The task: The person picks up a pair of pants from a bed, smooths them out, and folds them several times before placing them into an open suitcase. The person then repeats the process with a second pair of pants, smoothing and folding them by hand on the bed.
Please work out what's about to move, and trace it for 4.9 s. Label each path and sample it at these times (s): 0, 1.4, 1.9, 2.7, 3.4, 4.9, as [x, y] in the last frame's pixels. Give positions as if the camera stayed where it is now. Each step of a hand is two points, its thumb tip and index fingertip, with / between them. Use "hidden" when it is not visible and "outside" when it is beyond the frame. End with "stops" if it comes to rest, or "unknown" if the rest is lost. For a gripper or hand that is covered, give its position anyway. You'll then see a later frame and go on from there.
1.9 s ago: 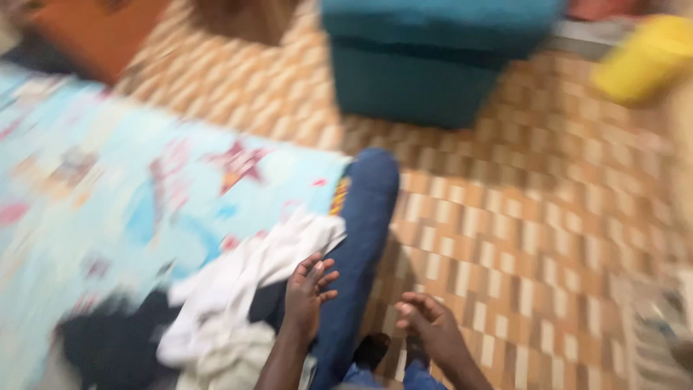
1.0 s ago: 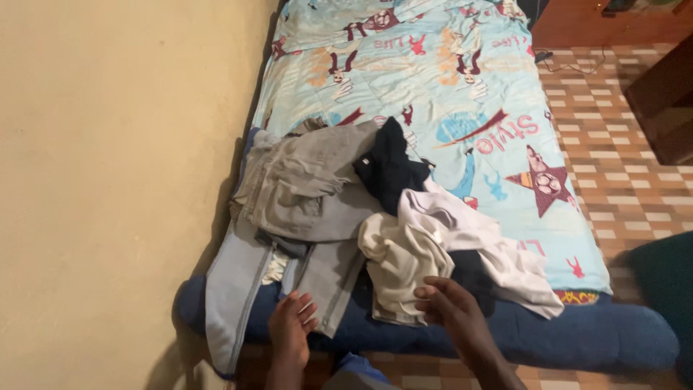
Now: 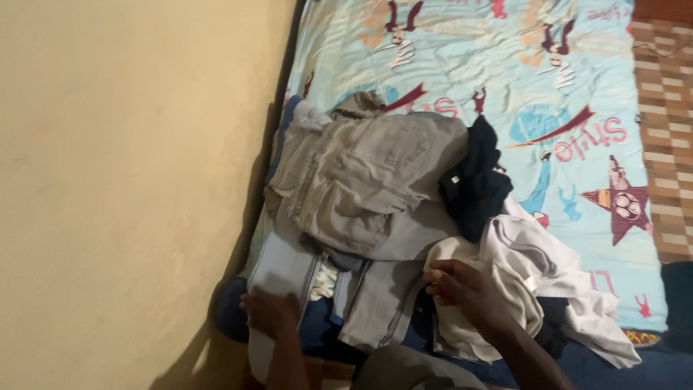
inside-out blue jeans: [281, 276] [317, 277] [371, 297] [444, 271] [634, 374] outside
left hand: [285, 294]/[251, 288] [294, 234]/[299, 229] [411, 281]/[414, 260] [330, 247]/[341, 240] [480, 262]/[490, 247] outside
right hand: [441, 271]/[430, 269] [433, 333]/[423, 316] [397, 262]/[399, 239] [629, 236]/[573, 220] [591, 353]/[534, 307] unknown

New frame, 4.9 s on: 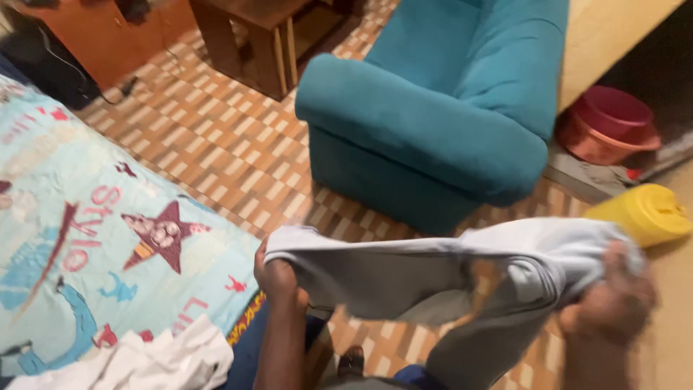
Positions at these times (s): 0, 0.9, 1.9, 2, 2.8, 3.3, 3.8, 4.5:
inside-out blue jeans: [433, 276] [302, 139] [157, 34] [140, 33] [25, 31] outside outside outside
left hand: [276, 238]/[278, 228] [222, 179]/[210, 172] [111, 68]/[130, 61] [85, 58]/[99, 56] outside outside outside outside
right hand: [610, 242]/[607, 229] [333, 64]/[328, 62] outside/[176, 2] outside/[177, 3] [87, 44]/[90, 63] outside outside outside

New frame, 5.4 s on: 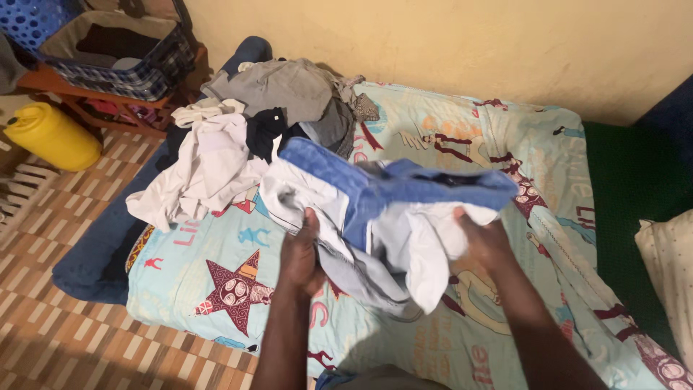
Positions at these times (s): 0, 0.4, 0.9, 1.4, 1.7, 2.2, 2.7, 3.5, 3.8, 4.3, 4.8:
inside-out blue jeans: [384, 233] [396, 219] [367, 245] [310, 250] [342, 269] [441, 277] [427, 308] [419, 316] [391, 293] [252, 231] [256, 241]
left hand: [310, 212]/[320, 204] [307, 239]/[322, 236] [348, 248]/[337, 233] [267, 259]/[284, 252] [281, 266]/[307, 255] [444, 326]/[439, 293] [326, 312]/[333, 315] [325, 343]/[333, 344] [319, 323]/[324, 329] [173, 257]/[153, 265] [246, 259]/[221, 258]
right hand: [457, 210]/[459, 196] [539, 186]/[507, 135] [395, 287]/[415, 230] [395, 296]/[400, 282] [467, 299]/[470, 285] [479, 308]/[469, 270] [501, 234]/[507, 232] [466, 232]/[470, 231] [417, 219]/[421, 211] [259, 160]/[258, 144] [255, 232]/[259, 211]

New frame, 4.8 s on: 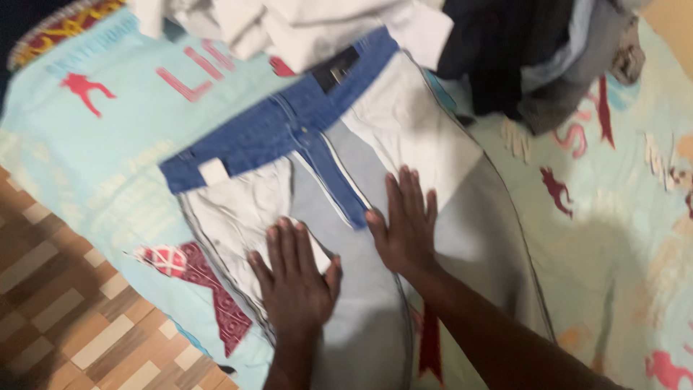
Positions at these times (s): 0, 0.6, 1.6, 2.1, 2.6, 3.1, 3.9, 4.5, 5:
inside-out blue jeans: [363, 233] [382, 249] [453, 313] [514, 341] [514, 338] [500, 379] [428, 387] [403, 350] [445, 355]
left hand: [332, 256]/[293, 225] outside outside outside outside outside outside outside outside
right hand: [368, 214]/[391, 176] outside outside outside outside outside outside outside outside

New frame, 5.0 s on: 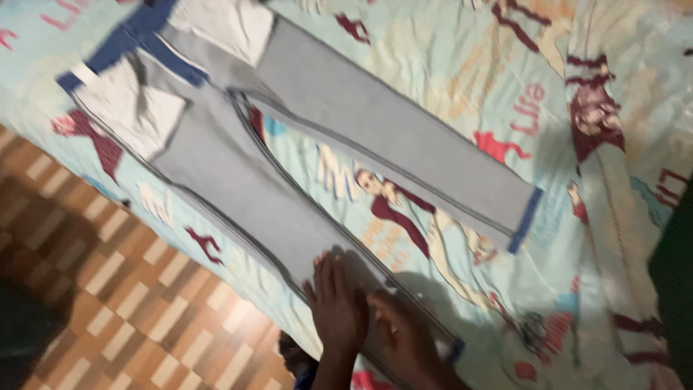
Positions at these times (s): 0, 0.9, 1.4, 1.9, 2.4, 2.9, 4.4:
inside-out blue jeans: [260, 141] [236, 90] [221, 72] [233, 72] [217, 61] [182, 45] [232, 48]
left hand: [357, 286]/[335, 259] [226, 150]/[230, 136] [201, 70]/[174, 48] [205, 53]/[171, 28] [93, 76]/[86, 91] [59, 52]/[36, 62] [191, 19]/[170, 3]
right hand: [387, 317]/[379, 297] [262, 101]/[272, 99] outside outside outside outside [307, 62]/[315, 49]

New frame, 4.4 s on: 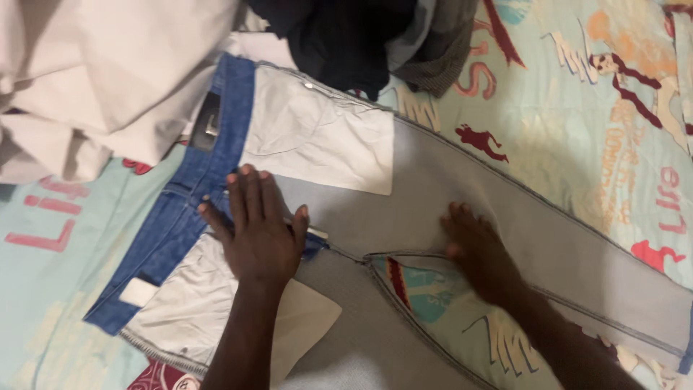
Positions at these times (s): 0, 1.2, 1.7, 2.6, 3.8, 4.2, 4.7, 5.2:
inside-out blue jeans: [363, 249] [311, 333] [343, 360] [376, 389] outside outside outside outside
left hand: [301, 207]/[262, 175] [180, 360]/[179, 354] [227, 377]/[188, 379] outside outside outside outside outside/[513, 374]
right hand: [447, 246]/[445, 215] outside [443, 352]/[444, 351] outside outside outside outside outside

